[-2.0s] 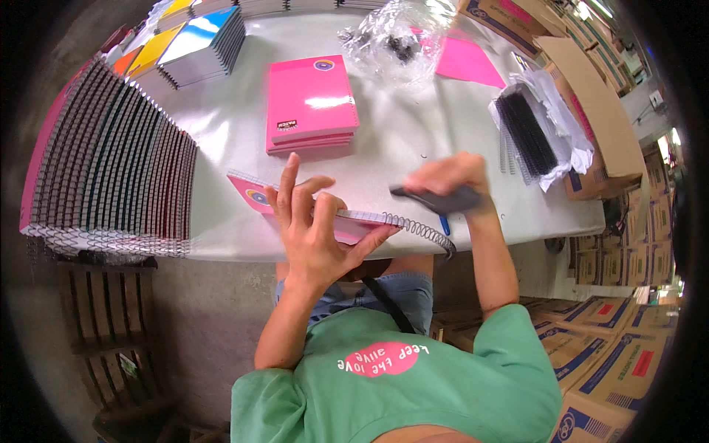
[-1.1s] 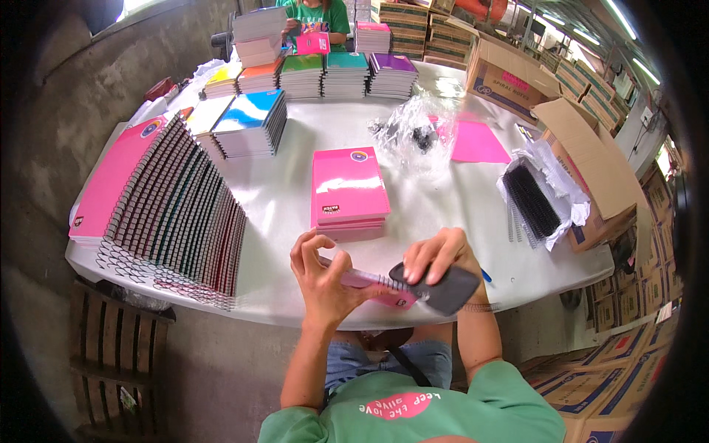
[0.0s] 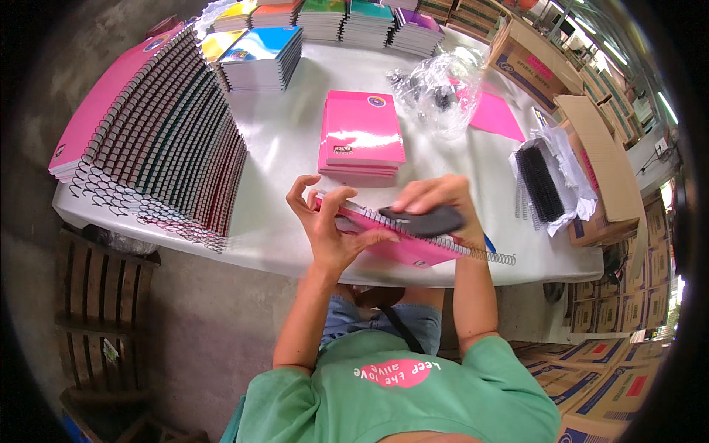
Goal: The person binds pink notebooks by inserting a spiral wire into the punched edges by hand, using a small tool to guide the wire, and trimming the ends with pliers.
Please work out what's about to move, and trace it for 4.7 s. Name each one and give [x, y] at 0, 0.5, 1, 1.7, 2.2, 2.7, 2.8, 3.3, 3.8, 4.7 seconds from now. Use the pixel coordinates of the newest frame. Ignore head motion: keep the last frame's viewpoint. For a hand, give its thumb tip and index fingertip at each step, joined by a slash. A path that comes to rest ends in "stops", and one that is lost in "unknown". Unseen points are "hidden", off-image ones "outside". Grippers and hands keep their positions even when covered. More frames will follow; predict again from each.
pink notebook: [388, 235] [395, 223] [409, 222] [405, 243] [409, 232] [412, 234] [411, 234] [418, 242] [417, 235] [402, 190]
black flat guiding tool: [427, 220] [553, 150] [417, 282] [452, 217] [433, 205] [383, 189] [424, 190] [380, 200] [467, 144] [472, 175]
blue-handled pliers: [489, 243] [489, 243] [489, 243] [489, 243] [489, 243] [489, 243] [489, 243] [489, 243] [489, 243] [413, 238]
black spiral wire: [438, 240] [426, 201] [445, 204] [443, 247] [433, 229] [432, 222] [429, 225] [432, 233] [426, 220] [408, 172]
left hand: [395, 234]/[348, 196] [394, 217]/[367, 204] [391, 216]/[374, 208] [394, 232]/[367, 190] [396, 218]/[346, 178] [389, 218]/[343, 183] [390, 218]/[345, 184] [385, 217]/[345, 184] [369, 190]/[353, 186] [365, 206]/[356, 196]
right hand: [418, 210]/[413, 196] [542, 167]/[548, 149] [424, 295]/[426, 273] [435, 226]/[426, 211] [429, 195]/[418, 181] [410, 189]/[390, 180] [412, 187]/[391, 179] [399, 187]/[375, 177] [467, 168]/[465, 149] [402, 267]/[403, 228]

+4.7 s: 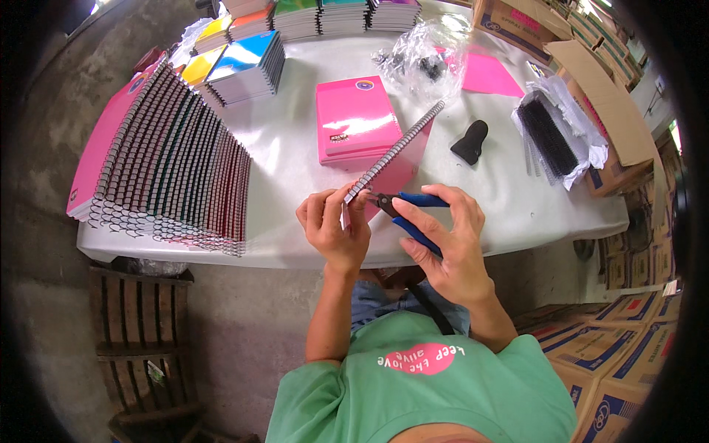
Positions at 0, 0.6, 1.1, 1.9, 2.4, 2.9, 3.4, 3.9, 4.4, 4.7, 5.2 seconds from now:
pink notebook: [393, 168] [390, 171] [367, 184] [378, 181] [131, 126] [115, 135] [111, 141] [104, 136] stops
pink notebook: [358, 113] [358, 113] [358, 113] [358, 113] [358, 113] [358, 113] [358, 113] [358, 113] [362, 112] [371, 105] [396, 175]
blue-handled pliers: [408, 213] [400, 247] [483, 197] [491, 201] stops
black spiral wire: [395, 150] [391, 156] [356, 146] [346, 118] [83, 156] [70, 166] [75, 154] [76, 150] hidden hidden hidden
left hand: [363, 190]/[352, 182] [360, 201]/[358, 189] [314, 189]/[310, 179] [191, 372]/[133, 278] [59, 218]/[64, 199] [70, 211]/[72, 189] [65, 219]/[69, 198] [294, 197]/[261, 161] [373, 163]/[336, 139] [380, 168]/[346, 137] [430, 189]/[421, 165]
right hand: [406, 244]/[399, 205] [418, 251]/[398, 228] [473, 210]/[483, 185] [429, 145]/[421, 115] [145, 58]/[151, 52] [151, 49]/[157, 58] [147, 57]/[158, 56] [380, 107]/[397, 95] [387, 127]/[398, 122] [403, 122]/[416, 108] [443, 196]/[433, 170]

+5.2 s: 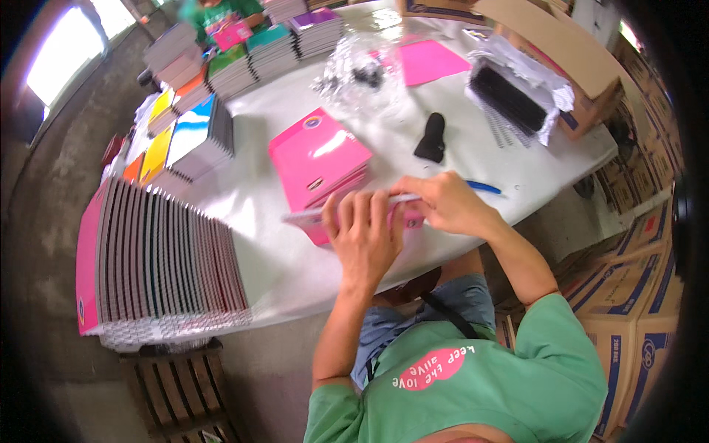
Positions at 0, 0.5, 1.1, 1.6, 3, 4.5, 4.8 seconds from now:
pink notebook: [354, 216] [359, 231] [361, 231] [360, 232] [351, 240] [330, 255] [317, 259]
black flat guiding tool: [432, 138] [432, 138] [432, 138] [432, 138] [432, 138] [420, 217] [427, 207]
black spiral wire: hidden hidden [488, 98] [450, 181] [457, 201] [448, 233] [455, 234]
left hand: [399, 209]/[381, 190] [381, 237]/[371, 237] [384, 234]/[384, 215] [410, 222]/[375, 202] [395, 219]/[362, 208] [418, 239]/[371, 239] [419, 245]/[366, 219]
right hand: [416, 210]/[397, 188] [473, 101]/[477, 90] [483, 89]/[472, 79] [435, 189]/[426, 178] [435, 203]/[423, 190] [439, 208]/[410, 205] [441, 215]/[408, 212]

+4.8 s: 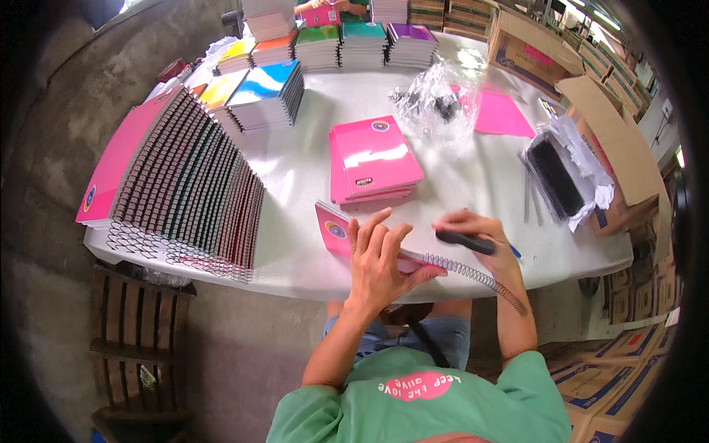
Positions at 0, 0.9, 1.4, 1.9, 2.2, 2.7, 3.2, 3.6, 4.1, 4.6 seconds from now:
pink notebook: [371, 244] [390, 248] [398, 248] [405, 249] [403, 249] [403, 247] [375, 228] [370, 215] [376, 213] [384, 212]
black flat guiding tool: [465, 240] [432, 229] [451, 222] [432, 225] [378, 218] [351, 215] [478, 212] [487, 218] stops
blue-handled pliers: [512, 250] [512, 250] [512, 250] [512, 250] [512, 250] [512, 250] [512, 250] [478, 246] [376, 279] [378, 292]
black spiral wire: [476, 275] [459, 254] [451, 249] [446, 246] [436, 240] [419, 233] [383, 197] [382, 189] [381, 188] [390, 189]
left hand: [441, 273]/[405, 230] [410, 254]/[371, 233] [412, 251]/[368, 228] [405, 243]/[356, 208] [405, 241]/[350, 201] [394, 240]/[340, 198] [334, 216]/[330, 218] [350, 230]/[334, 216] [359, 235]/[347, 216] [356, 242]/[349, 220]
right hand: [472, 253]/[445, 239] [447, 235]/[441, 220] [454, 237]/[445, 223] [424, 222]/[409, 210] [409, 207]/[394, 196] [389, 214]/[371, 199] [484, 231]/[498, 202] [479, 252]/[489, 232] [392, 281]/[384, 249] [396, 280]/[372, 265]

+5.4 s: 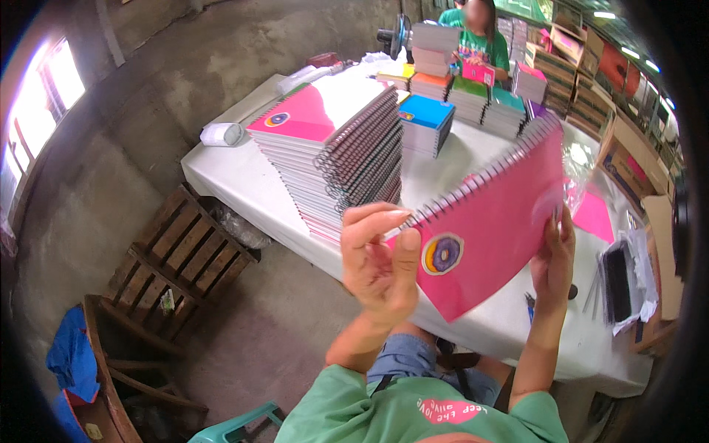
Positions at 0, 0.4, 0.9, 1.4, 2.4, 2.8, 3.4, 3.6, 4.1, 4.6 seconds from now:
pink notebook: [487, 227] [536, 71] [304, 107] [317, 105] stops
pink notebook: [496, 209] [496, 209] [496, 209] [496, 209] [496, 209] [515, 205] [502, 257] [498, 263] [483, 276] [488, 274]
black spiral wire: [487, 175] [574, 140] [368, 104] [361, 116] stops
black spiral wire: hidden hidden hidden hidden hidden hidden hidden hidden [604, 257] [561, 284]
left hand: [408, 233]/[369, 200] [245, 132]/[232, 119] [249, 134]/[254, 117] [251, 129]/[261, 116] [286, 274]/[275, 229] [488, 254]/[482, 227] [512, 262]/[504, 256] [511, 271]/[499, 265] [501, 301]/[503, 267] [519, 297]/[511, 273]
right hand: [555, 219]/[552, 193] outside [266, 59]/[268, 40] [376, 56]/[370, 62] [511, 205]/[526, 201] [527, 217]/[538, 213] [568, 259]/[577, 240] [594, 266]/[607, 258] [606, 263]/[607, 254] [555, 284]/[555, 271]

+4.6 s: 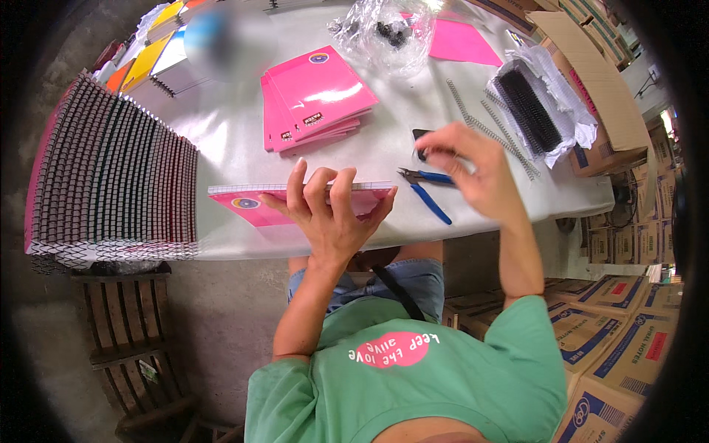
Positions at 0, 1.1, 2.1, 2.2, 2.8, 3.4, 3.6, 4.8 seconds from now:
pink notebook: [301, 205] [307, 202] [299, 200] [298, 201] [306, 194] [327, 198] [324, 189] [328, 189]
black flat guiding tool: [424, 143] [424, 143] [409, 203] [411, 201] [394, 141] [329, 135] [339, 139] [282, 127]
black spiral wire: [443, 153] [436, 189] [421, 220] [421, 217] [428, 186] [414, 176] [394, 165] [341, 168]
left hand: [388, 189]/[353, 171] [376, 200]/[332, 158] [377, 202]/[328, 195] [378, 201]/[328, 195] [384, 196]/[331, 165] [337, 182]/[280, 173] [343, 184]/[283, 167] [321, 178]/[242, 154]
right hand: [432, 155]/[423, 138] [413, 196]/[404, 166] [407, 206]/[390, 193] [402, 202]/[385, 189] [393, 163]/[382, 153] [380, 133]/[368, 133] [355, 145]/[341, 146] [295, 141]/[268, 130]

